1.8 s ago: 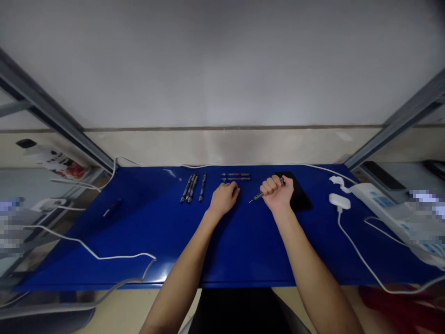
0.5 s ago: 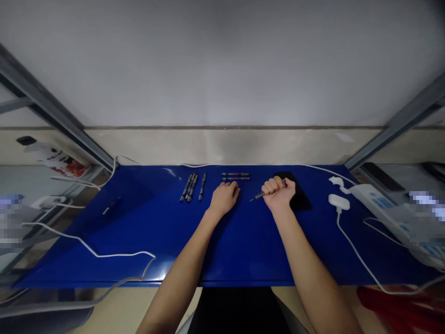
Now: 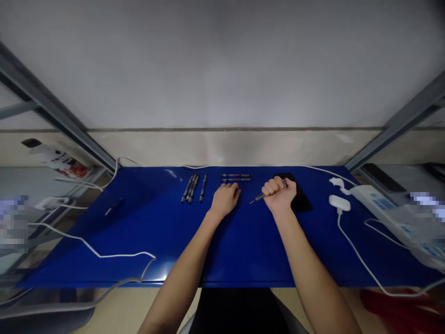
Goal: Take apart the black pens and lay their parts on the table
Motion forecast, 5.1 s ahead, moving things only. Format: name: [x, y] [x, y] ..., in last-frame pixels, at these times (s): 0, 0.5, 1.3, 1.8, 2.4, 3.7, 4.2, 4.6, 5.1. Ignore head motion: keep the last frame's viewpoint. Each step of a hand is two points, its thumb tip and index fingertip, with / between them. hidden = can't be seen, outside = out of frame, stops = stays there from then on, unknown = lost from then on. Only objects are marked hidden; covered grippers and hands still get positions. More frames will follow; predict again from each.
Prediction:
black pen: [268, 193] [268, 192] [267, 192] [269, 192] [269, 193] [268, 193] [266, 191] [256, 184] [230, 176]
left hand: [240, 190]/[237, 192] [242, 191]/[238, 193] [241, 191]/[238, 193] [241, 191]/[238, 193] [242, 191]/[238, 193] [242, 191]/[238, 193] [245, 189]/[241, 195] [250, 188]/[250, 192] [231, 172]/[235, 177]
right hand: [286, 176]/[283, 189] [285, 177]/[282, 189] [285, 176]/[282, 189] [286, 177]/[283, 188] [284, 177]/[282, 188] [284, 176]/[281, 189] [284, 173]/[277, 187] [276, 168]/[267, 176] [244, 180]/[242, 191]

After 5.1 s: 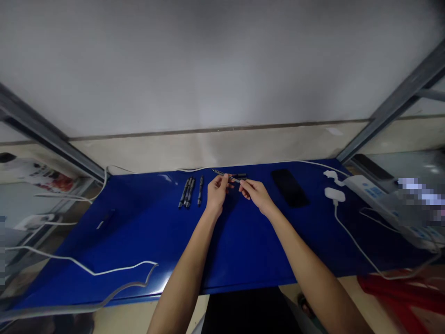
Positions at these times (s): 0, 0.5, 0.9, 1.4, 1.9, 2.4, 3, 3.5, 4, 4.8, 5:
black pen: [227, 177] [213, 180] [208, 184] [207, 185] [200, 184] [197, 191] stops
left hand: [227, 174]/[231, 177] [216, 180]/[213, 184] [211, 183]/[205, 186] [206, 184]/[201, 186] [200, 185]/[195, 183] [228, 185]/[227, 179] [233, 188]/[233, 180] [233, 187]/[233, 187] [234, 185]/[234, 185] [233, 183]/[233, 184] [230, 177]/[232, 180]
right hand: [241, 181]/[240, 192] [239, 184]/[239, 195] [239, 186]/[240, 196] [241, 185]/[242, 195] [240, 188]/[239, 178] [243, 188]/[239, 180] outside [231, 242]/[241, 257] [246, 187]/[243, 176] [253, 188]/[248, 186] [249, 191]/[248, 196]

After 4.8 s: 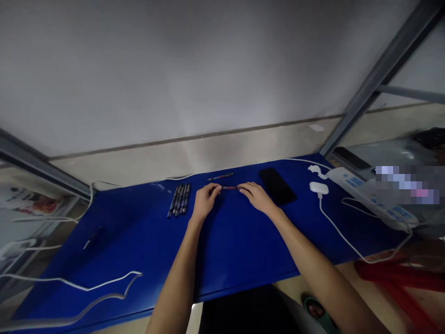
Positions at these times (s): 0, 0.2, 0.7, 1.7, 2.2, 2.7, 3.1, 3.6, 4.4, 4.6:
black pen with red ink: [228, 187] [225, 189] [218, 190] [221, 188] [219, 189] [220, 191] [219, 193] [210, 192] [205, 189] [209, 190]
black pen grip and tip section: hidden hidden hidden hidden hidden hidden hidden [231, 198] [241, 187] [242, 189]
left hand: [220, 186]/[221, 187] [216, 181]/[219, 184] [211, 179]/[214, 185] [214, 178]/[215, 186] [212, 178]/[215, 185] [210, 179]/[214, 184] [209, 180]/[212, 185] [201, 180]/[206, 185] [194, 183]/[200, 186] [200, 184]/[205, 186]
right hand: [241, 189]/[236, 188] [236, 193]/[237, 198] [232, 196]/[232, 200] [229, 194]/[233, 192] [229, 196]/[231, 192] [227, 197]/[230, 194] [226, 200]/[231, 199] [226, 200]/[230, 202] [237, 187]/[238, 190] [236, 188]/[237, 192]

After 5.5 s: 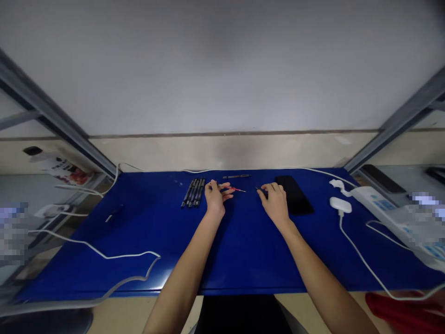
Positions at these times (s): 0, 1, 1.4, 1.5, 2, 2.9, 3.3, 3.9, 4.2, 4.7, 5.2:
black pen with red ink: [221, 188] [237, 192] [234, 191] [234, 191] [234, 192] [229, 191] stops
red ink refill: [234, 189] [253, 191] [246, 192] [247, 192] [248, 194] [245, 190] stops
left hand: [213, 179]/[217, 183] [249, 194]/[241, 199] [246, 192]/[243, 195] [245, 192]/[243, 194] [246, 192]/[242, 198] [236, 185]/[232, 197] stops
right hand: [259, 189]/[260, 190] [260, 188]/[257, 192] [254, 192]/[252, 194] [255, 190]/[253, 197] [253, 194]/[252, 196] [256, 190]/[254, 196] stops

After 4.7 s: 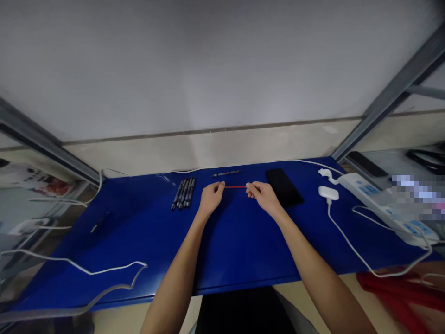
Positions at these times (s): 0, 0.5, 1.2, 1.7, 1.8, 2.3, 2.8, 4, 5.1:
black pen with red ink: [217, 188] [217, 188] [226, 192] [221, 187] [222, 187] [220, 186] [223, 187] [238, 191] [242, 191]
left hand: [224, 182]/[220, 194] [224, 182]/[220, 194] [233, 187]/[230, 195] [226, 181]/[223, 193] [227, 182]/[223, 193] [225, 181]/[221, 193] [231, 184]/[227, 193] [241, 191]/[240, 191] [245, 193]/[243, 194]
right hand: [247, 184]/[247, 194] [246, 186]/[246, 192] [240, 190]/[240, 194] [254, 188]/[254, 189] [253, 188]/[253, 189] [253, 180]/[252, 178] [248, 184]/[246, 182] [244, 187]/[246, 195] [248, 184]/[259, 197]

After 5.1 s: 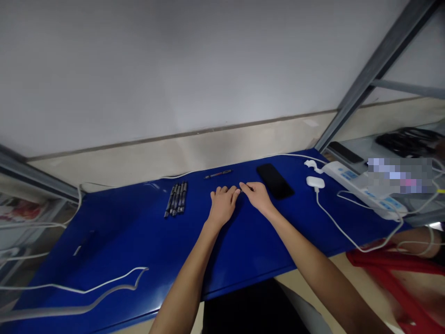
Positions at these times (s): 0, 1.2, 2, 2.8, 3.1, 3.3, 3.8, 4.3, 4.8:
black pen with red ink: [236, 190] [225, 183] [209, 180] [237, 185] [242, 182] [246, 183] [246, 184] [250, 182] [250, 182]
left hand: [240, 192]/[237, 192] [225, 185]/[225, 186] [208, 175]/[209, 179] [239, 188]/[240, 192] [234, 184]/[241, 191] [229, 180]/[241, 189] [225, 179]/[241, 189] [223, 179]/[240, 189] [221, 178]/[240, 189]

